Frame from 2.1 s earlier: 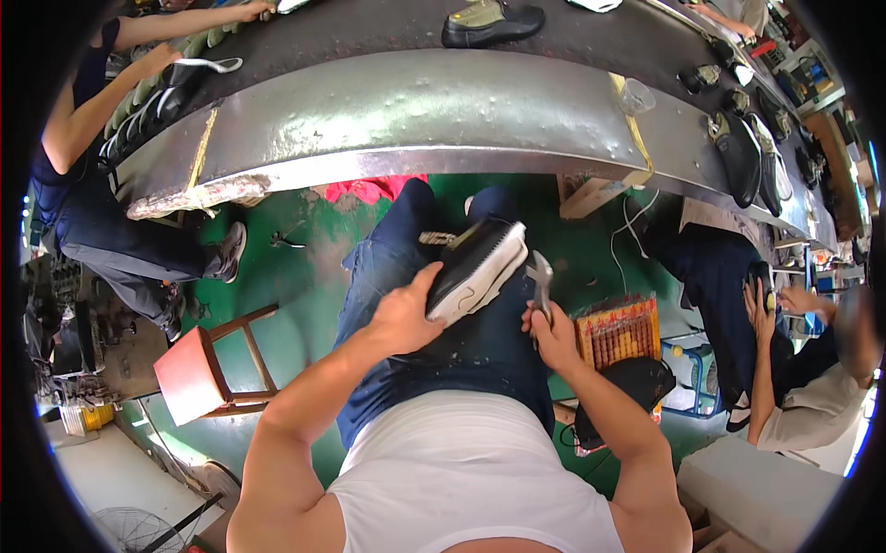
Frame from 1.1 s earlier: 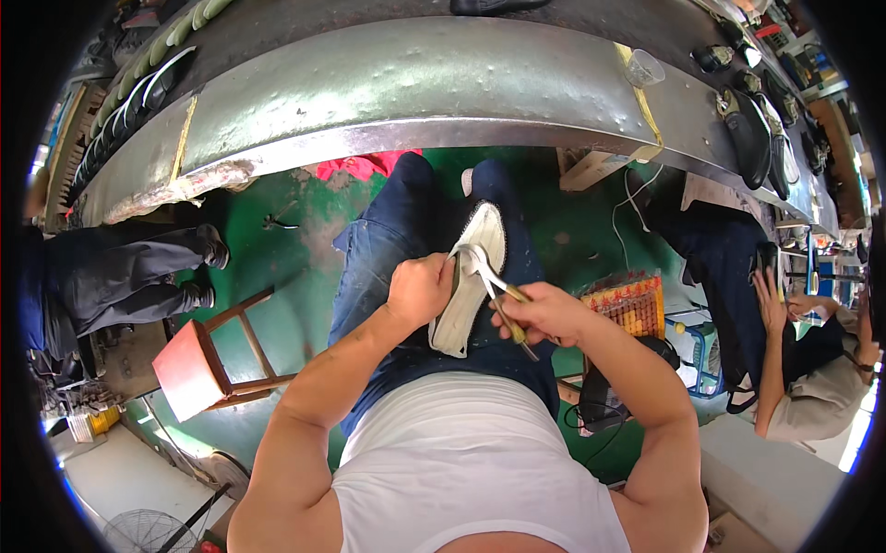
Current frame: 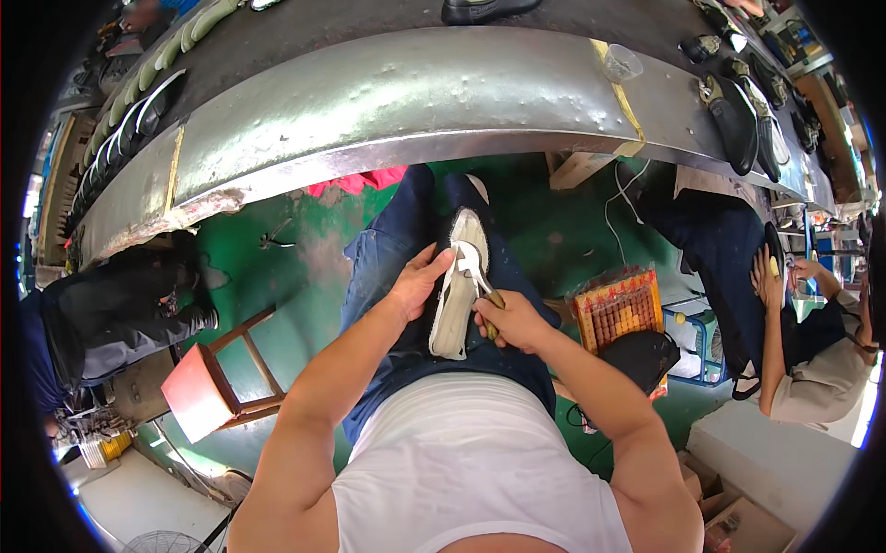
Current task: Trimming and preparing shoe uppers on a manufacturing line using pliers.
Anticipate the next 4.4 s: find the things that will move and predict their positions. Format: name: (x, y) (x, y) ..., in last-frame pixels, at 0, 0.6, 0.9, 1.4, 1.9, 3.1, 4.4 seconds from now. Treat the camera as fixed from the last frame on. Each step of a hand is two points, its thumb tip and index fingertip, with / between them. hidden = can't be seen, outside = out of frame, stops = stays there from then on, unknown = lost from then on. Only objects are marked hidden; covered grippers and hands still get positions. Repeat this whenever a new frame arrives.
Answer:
metal lasting pliers: (480, 282) (497, 237) (497, 298) (486, 310) (496, 326) (487, 341) (566, 170)
black shoe with white insole: (458, 286) (463, 290) (456, 287) (456, 290) (465, 286) (462, 288) (369, 122)
left hand: (454, 248)/(453, 240) (471, 250)/(434, 238) (469, 256)/(444, 245) (468, 263)/(443, 253) (472, 281)/(442, 245) (464, 290)/(442, 253) (328, 191)/(335, 136)
right hand: (476, 303)/(478, 317) (500, 259)/(508, 276) (518, 319)/(512, 304) (505, 324)/(507, 311) (520, 337)/(528, 329) (523, 361)/(522, 354) (568, 194)/(589, 170)

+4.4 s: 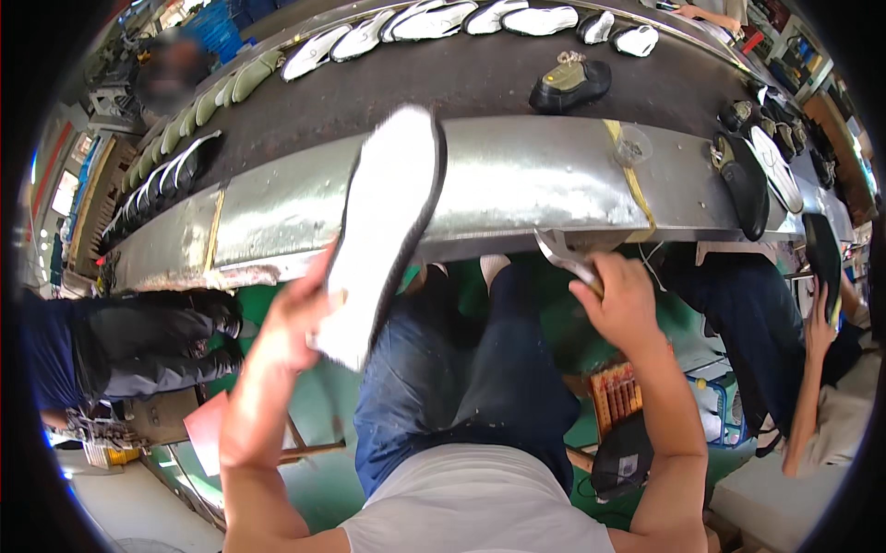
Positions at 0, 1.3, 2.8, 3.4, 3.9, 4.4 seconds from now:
metal lasting pliers: (570, 263) (589, 224) (531, 313) (480, 357) (477, 345) (492, 340)
black shoe with white insole: (383, 232) (490, 75) stops
black shoe with white insole: (436, 22) (453, 23) (317, 211) (424, 371) (426, 367) (431, 362)
black shoe with white insole: (404, 18) (404, 18) (269, 165) (266, 193) stops
left hand: (348, 296)/(358, 236) (437, 31)/(417, 33) (349, 143)/(348, 129) (431, 333)/(432, 299) (435, 329)/(436, 298) (440, 320)/(439, 294)
right hand: (572, 286)/(592, 261) (599, 233)/(613, 201) (529, 350)/(522, 340) (484, 389)/(477, 385) (482, 362)/(484, 351) (498, 376)/(502, 372)

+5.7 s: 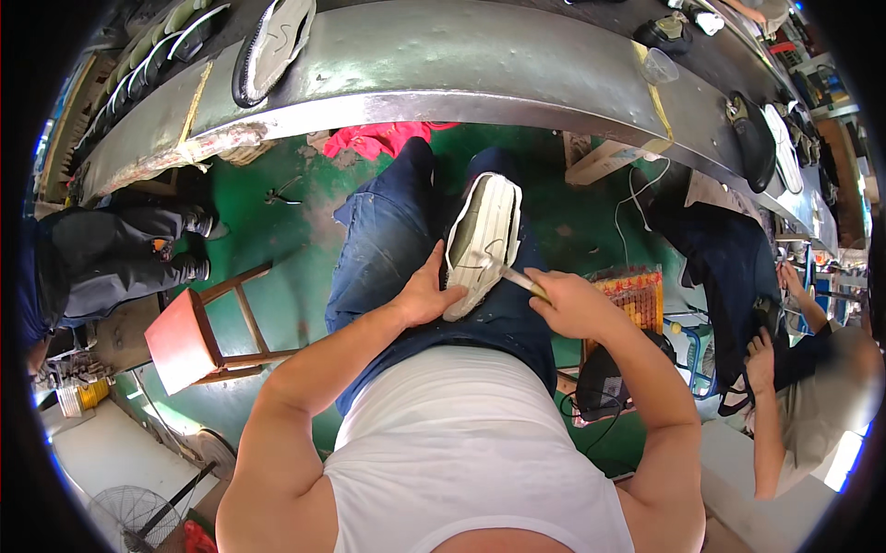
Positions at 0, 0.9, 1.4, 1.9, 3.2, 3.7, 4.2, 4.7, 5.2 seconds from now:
metal lasting pliers: (518, 278) (503, 248) (510, 242) (502, 217) (498, 263) (484, 251) (491, 259) (497, 219) (485, 271)
black shoe with white insole: (482, 245) (481, 238) (481, 239) (476, 246) (469, 246) stops
left hand: (463, 290)/(437, 238) (440, 239)/(439, 223) (463, 255)/(474, 220) (463, 259)/(448, 213) (449, 246)/(449, 236) (442, 218)/(467, 222) (466, 216)/(460, 207) (481, 221)/(470, 222) (475, 226)/(466, 226)
right hand: (533, 301)/(535, 281) (533, 274)/(524, 239) (524, 271)/(530, 264) (507, 234)/(522, 237) (515, 293)/(514, 271) (493, 274)/(504, 272) (484, 275)/(480, 289) (503, 232)/(508, 246) (507, 292)/(509, 261)

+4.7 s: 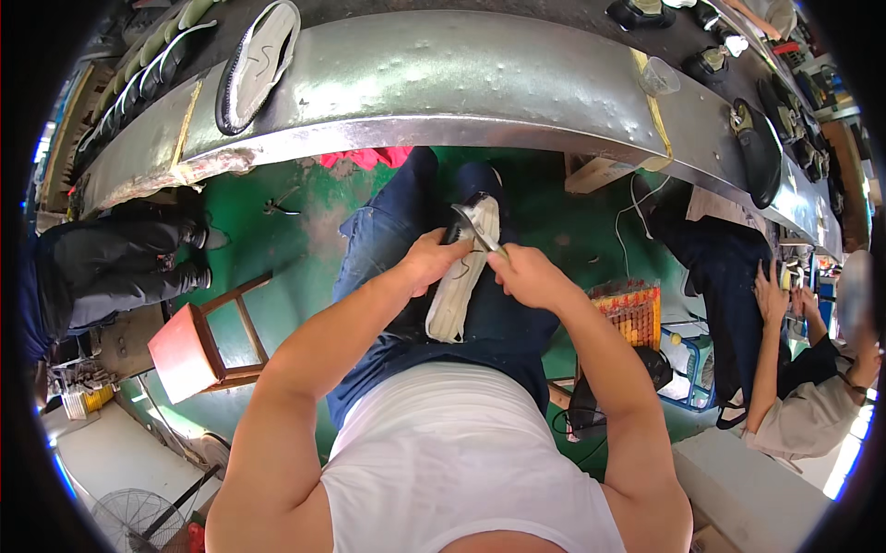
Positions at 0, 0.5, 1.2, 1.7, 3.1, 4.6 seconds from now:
metal lasting pliers: (486, 239) (474, 291) (476, 306) (466, 321) (475, 314) (515, 296)
black shoe with white insole: (462, 270) (455, 270) (459, 273) (455, 270) (465, 280) outside
left hand: (471, 240)/(461, 239) (465, 245)/(457, 242) (463, 268)/(447, 245) (460, 267)/(437, 243) (452, 327)/(432, 263) (269, 28)/(252, 20)
right hand: (492, 253)/(498, 266) (497, 312)/(499, 280) (511, 328)/(512, 313) (481, 339)/(488, 330) (480, 333)/(500, 334) (524, 298)/(506, 320)

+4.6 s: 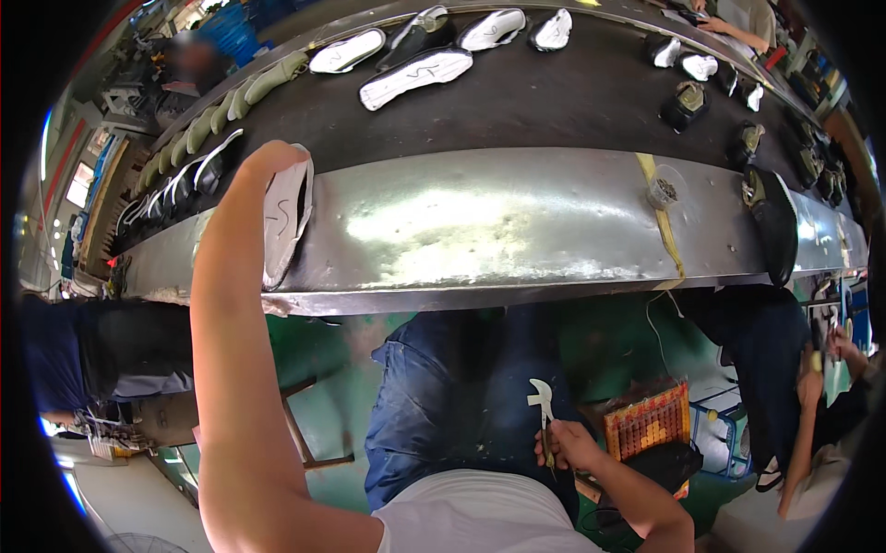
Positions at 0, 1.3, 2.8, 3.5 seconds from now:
metal lasting pliers: (545, 418) (542, 415) (495, 400) (519, 392)
black shoe with white insole: (287, 217) (289, 216) (468, 404) (479, 396)
left hand: (298, 158)/(281, 145) (296, 166)/(284, 171) (449, 374)/(446, 348) (447, 415)/(452, 384)
right hand: (554, 419)/(537, 439) (551, 415)/(534, 435) (509, 426)/(516, 410) (499, 423)/(509, 415)

